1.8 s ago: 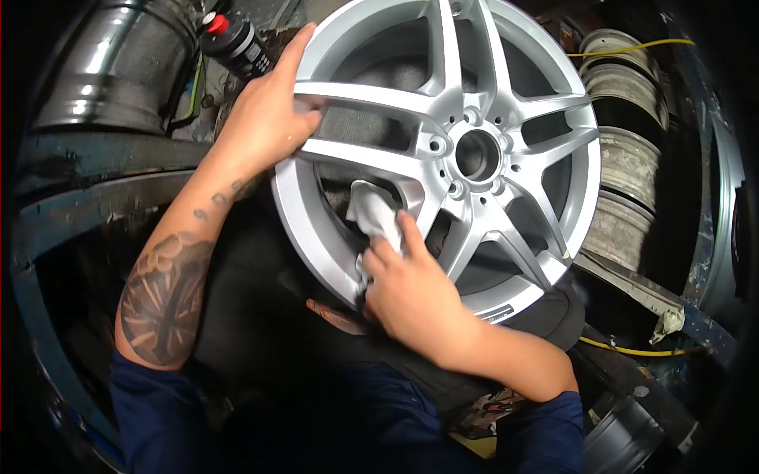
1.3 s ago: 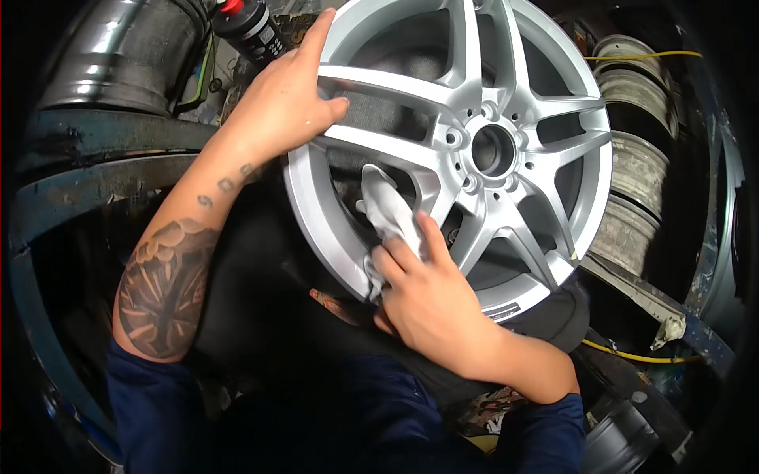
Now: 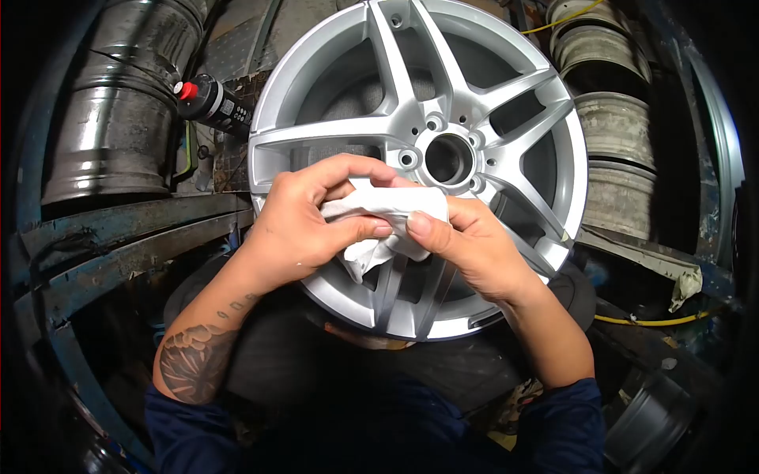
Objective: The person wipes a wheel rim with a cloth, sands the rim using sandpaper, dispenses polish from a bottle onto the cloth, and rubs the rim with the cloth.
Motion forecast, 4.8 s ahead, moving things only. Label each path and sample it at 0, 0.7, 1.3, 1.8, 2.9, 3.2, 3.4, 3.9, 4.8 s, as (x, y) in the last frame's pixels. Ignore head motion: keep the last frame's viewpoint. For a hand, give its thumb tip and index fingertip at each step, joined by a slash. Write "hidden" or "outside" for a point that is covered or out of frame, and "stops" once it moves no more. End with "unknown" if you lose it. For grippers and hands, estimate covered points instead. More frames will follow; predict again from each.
white cloth: (385, 219) (434, 208) (389, 218) (395, 216) (391, 227) stops
left hand: (384, 228)/(389, 173) (351, 160)/(364, 152) (330, 150)/(357, 140) (317, 136)/(342, 117) (321, 137)/(328, 123) (321, 141)/(329, 128) (332, 143)/(325, 148) (337, 160)/(337, 152) (340, 175)/(343, 159)
right hand: (409, 215)/(377, 204) (489, 194)/(480, 176) (354, 330)/(383, 310) (368, 333)/(391, 307) (369, 344)/(369, 302) (351, 344)/(368, 299) (355, 347)/(371, 307) (355, 344)/(375, 309) (370, 325)/(375, 308)

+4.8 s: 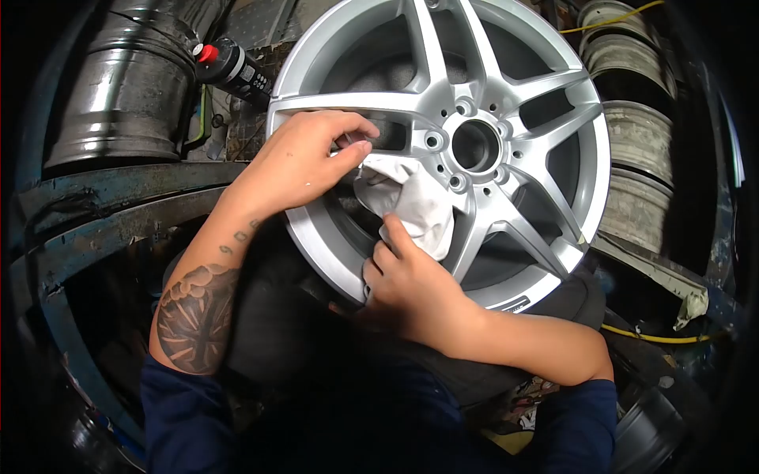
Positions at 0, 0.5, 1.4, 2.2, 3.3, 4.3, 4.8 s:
white cloth: (410, 204) (413, 214) hidden (415, 206) (417, 200) (413, 169) (335, 248)
left hand: (365, 148)/(369, 132) (283, 119)/(276, 137) unknown

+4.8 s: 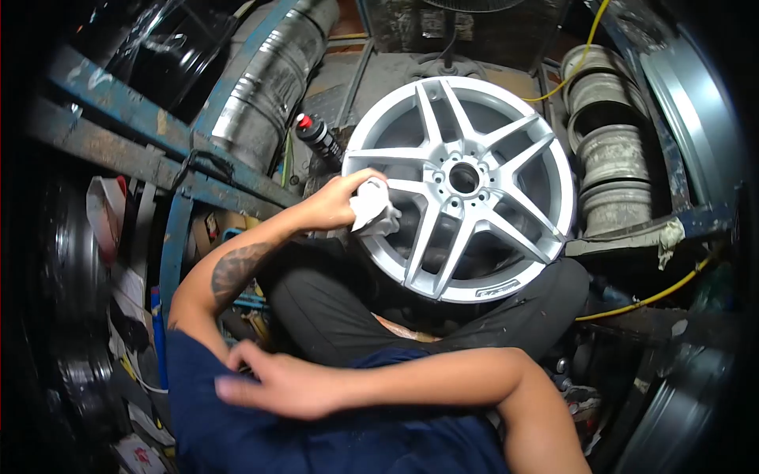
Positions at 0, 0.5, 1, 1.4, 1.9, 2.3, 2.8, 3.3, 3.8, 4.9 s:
white cloth: (374, 207) (367, 185) (356, 151) (390, 171) (422, 177) (423, 172) (422, 186) (430, 211) (401, 194) (452, 207)

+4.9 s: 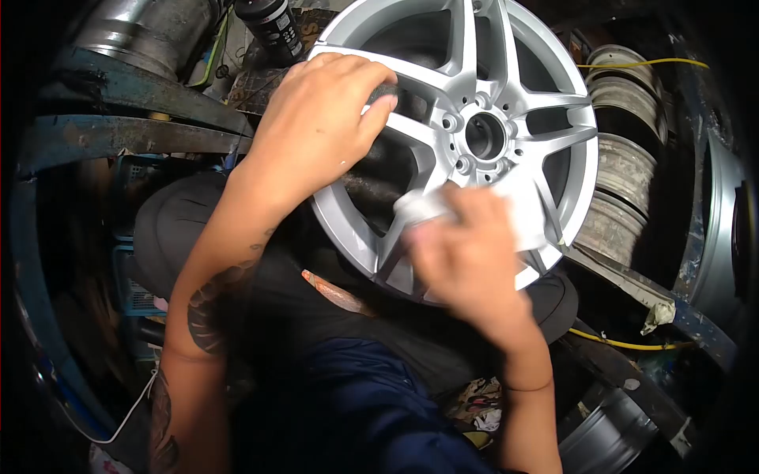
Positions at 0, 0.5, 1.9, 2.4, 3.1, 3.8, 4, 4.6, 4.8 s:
white cloth: (498, 211) (472, 214) (473, 220) (477, 219) (465, 221) (473, 223) (469, 227) (474, 227) (415, 195)
left hand: (389, 108)/(388, 76) (393, 135)/(401, 107) stops
right hand: (433, 236)/(446, 228) (375, 280)/(389, 260) (379, 274)/(394, 262) (381, 272)/(394, 259) (382, 275)/(390, 257) (387, 275)/(394, 261) (388, 275)/(395, 266) (384, 236)/(396, 226) (414, 231)/(417, 214)

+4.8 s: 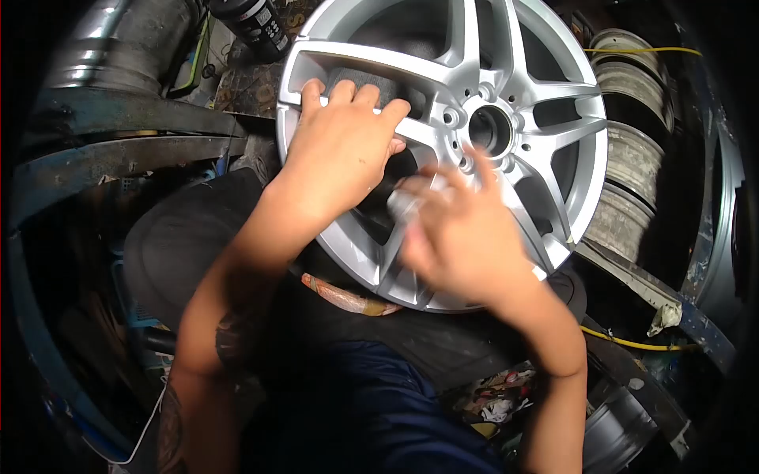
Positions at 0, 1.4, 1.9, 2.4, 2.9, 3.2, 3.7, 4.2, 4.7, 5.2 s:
white cloth: (415, 204) (374, 252) (440, 259) (443, 251) (419, 249) (441, 247) (450, 243) (390, 260) (561, 161) (402, 178)
left hand: (392, 140)/(397, 109) (390, 137)/(398, 108) (391, 137)/(398, 109) (391, 138)/(398, 108) (392, 141)/(399, 112) (390, 139)/(398, 111) (394, 139)/(402, 110) (420, 138)/(431, 107) (360, 125)/(369, 109) (373, 163)/(361, 149)
right hand: (415, 244)/(418, 224) (359, 290)/(397, 261) (359, 324)/(388, 275) (362, 313)/(398, 273) (393, 228)/(422, 231) (362, 296)/(395, 269) (360, 312)/(396, 269) (386, 281)/(415, 270) (651, 172)/(620, 134) (334, 311)/(381, 261)

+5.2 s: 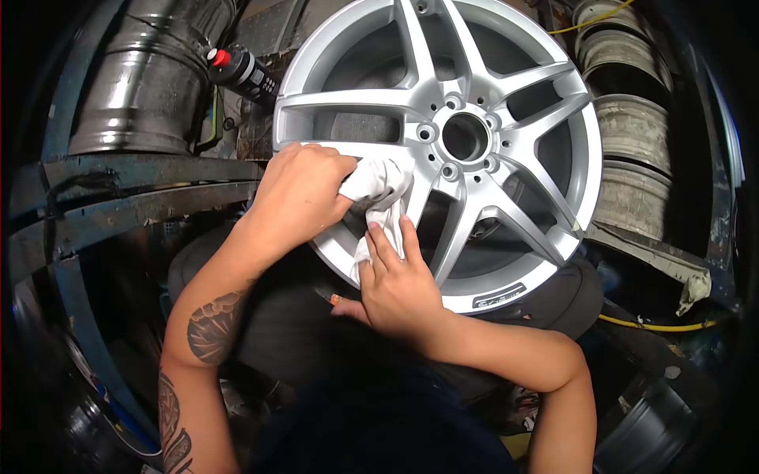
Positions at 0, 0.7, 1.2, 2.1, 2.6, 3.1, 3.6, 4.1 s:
white cloth: (379, 196) (364, 204) (368, 223) (406, 181) (438, 161) (409, 182) (396, 248) (404, 212)
left hand: (350, 187)/(340, 178) (342, 229)/(333, 211) (351, 260)/(347, 235) (385, 306)/(363, 265) (356, 217)/(345, 205) (363, 207)/(353, 205) (319, 172)/(322, 179) (342, 200)/(355, 138)
right hand: (335, 315)/(376, 270) (359, 307)/(388, 273) (374, 288)/(391, 278) (497, 109)/(455, 112) (532, 103)/(486, 100) (450, 147)/(415, 145) (496, 236)/(456, 226) (464, 197)/(443, 195)

